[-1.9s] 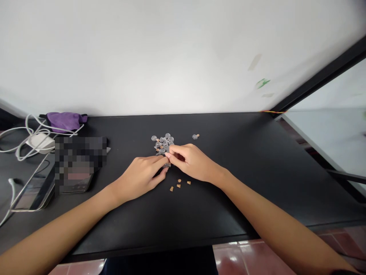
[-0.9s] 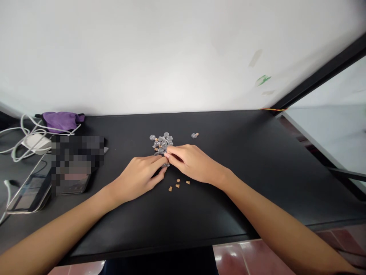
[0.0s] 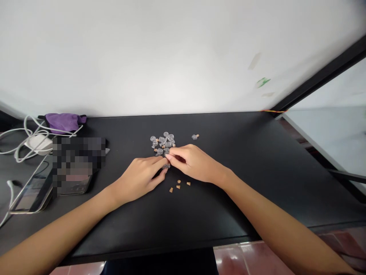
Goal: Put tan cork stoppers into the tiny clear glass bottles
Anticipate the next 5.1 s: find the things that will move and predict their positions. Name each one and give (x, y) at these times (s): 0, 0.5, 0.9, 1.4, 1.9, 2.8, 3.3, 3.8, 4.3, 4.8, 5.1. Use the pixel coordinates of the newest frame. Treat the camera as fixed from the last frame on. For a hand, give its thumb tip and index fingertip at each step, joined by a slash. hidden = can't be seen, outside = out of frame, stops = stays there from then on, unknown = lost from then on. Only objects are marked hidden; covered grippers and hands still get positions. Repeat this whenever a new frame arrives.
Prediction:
tiny corked glass bottle: (195, 137) (195, 137) (195, 137) (195, 137) (195, 137) (195, 137) (195, 137) (186, 141) hidden hidden hidden
left hand: (166, 169)/(164, 171) (165, 169)/(169, 169) (165, 169)/(170, 169) (169, 173)/(170, 169) (155, 153)/(162, 150) (151, 146)/(157, 136) (155, 148)/(163, 141) (155, 149)/(165, 143) (147, 141)/(155, 139) (149, 130)/(157, 127) (142, 127)/(150, 124)
right hand: (169, 156)/(182, 165) (178, 141)/(193, 150) (181, 153)/(186, 155) (183, 131)/(191, 139) (177, 141)/(176, 145) (188, 130)/(183, 119) (195, 124)/(188, 118) (183, 131)/(178, 124) (167, 133)/(168, 130) (162, 144)/(161, 133) (168, 145)/(165, 140)

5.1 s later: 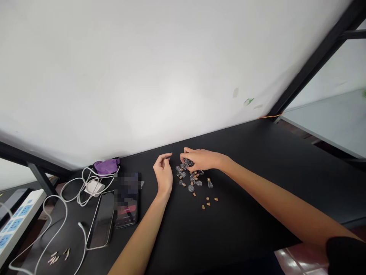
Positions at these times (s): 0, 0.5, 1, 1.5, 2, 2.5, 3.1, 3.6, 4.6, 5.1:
bunch of tiny glass bottles: (189, 169) (187, 174) (195, 172) (195, 172) (195, 172) (198, 173) (190, 174) stops
left hand: (166, 159)/(172, 155) (165, 160)/(171, 156) (178, 162)/(181, 163) (191, 171)/(191, 165) (192, 170)/(193, 167) (191, 165)/(193, 164) (208, 216)/(214, 210) (198, 197)/(203, 193) (191, 193)/(202, 190) (189, 191)/(196, 190)
right hand: (190, 169)/(186, 165) (187, 168)/(183, 169) (203, 176)/(201, 174) (215, 186)/(212, 182) (214, 183)/(212, 179) (214, 185)/(211, 183) (205, 187)/(202, 183) (209, 190)/(209, 189) (197, 176)/(193, 177) (201, 176)/(195, 174)

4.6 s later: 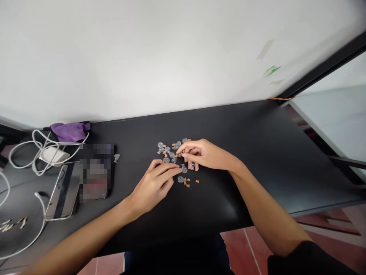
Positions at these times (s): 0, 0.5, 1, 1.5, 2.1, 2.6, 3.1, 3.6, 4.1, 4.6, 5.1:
left hand: (172, 174)/(184, 172) (169, 172)/(178, 172) (170, 172)/(176, 169) (173, 177)/(178, 169) (174, 177)/(180, 171) (174, 178)/(181, 172) (177, 181)/(182, 175) (178, 181)/(182, 175) (176, 177)/(181, 173) (163, 155)/(164, 151) (161, 148)/(160, 147)
right hand: (182, 157)/(177, 156) (186, 158)/(180, 154) (193, 155)/(194, 155) (185, 176)/(185, 173) (176, 181)/(174, 177) (183, 179)/(183, 180) (201, 168)/(200, 169) (199, 167)/(199, 168) (197, 166)/(195, 166) (173, 143)/(168, 144) (174, 142)/(171, 144)

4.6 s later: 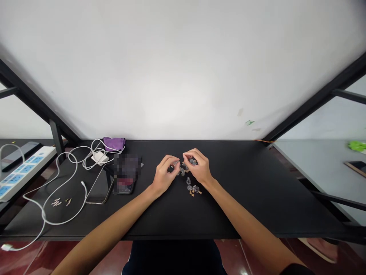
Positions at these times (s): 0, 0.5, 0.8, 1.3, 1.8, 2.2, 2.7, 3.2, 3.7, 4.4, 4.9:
tiny clear glass bottle: hidden (173, 161) (179, 162) (179, 162) (181, 164) (181, 164) stops
left hand: (179, 164)/(180, 161) (177, 160)/(177, 159) (181, 162)/(179, 160) (181, 164)/(182, 161) (182, 166)/(182, 162) (182, 166)/(182, 163) (182, 165)/(184, 161) (182, 167)/(185, 162) (181, 167)/(186, 160) (184, 168)/(185, 165) (184, 169)/(185, 167)
right hand: (186, 156)/(183, 157) (186, 157)/(185, 157) (187, 157)/(187, 158) (183, 162)/(183, 164) (184, 163)/(184, 165) (184, 167)/(183, 166) (184, 167)/(184, 166) (184, 168)/(184, 165) (184, 167)/(183, 167) (186, 161)/(187, 162) (186, 163)/(186, 164)

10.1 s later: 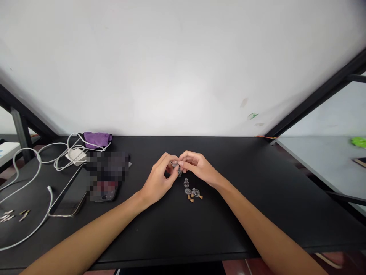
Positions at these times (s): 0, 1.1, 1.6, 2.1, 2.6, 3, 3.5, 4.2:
tiny clear glass bottle: (175, 163) (175, 164) (174, 164) (174, 164) (175, 165) (176, 167) (176, 168) (177, 171)
left hand: (178, 166)/(181, 163) (177, 167)/(182, 163) (178, 167)/(182, 164) (178, 168)/(181, 165) (179, 169)/(182, 167) (178, 171)/(181, 170) (179, 174)/(181, 172) (179, 176)/(181, 175)
right hand: (178, 162)/(178, 163) (178, 163)/(178, 163) (179, 163)/(178, 164) (178, 164)/(179, 166) (178, 165)/(180, 169) (179, 165)/(180, 170) (180, 168)/(181, 173) (182, 170)/(187, 175)

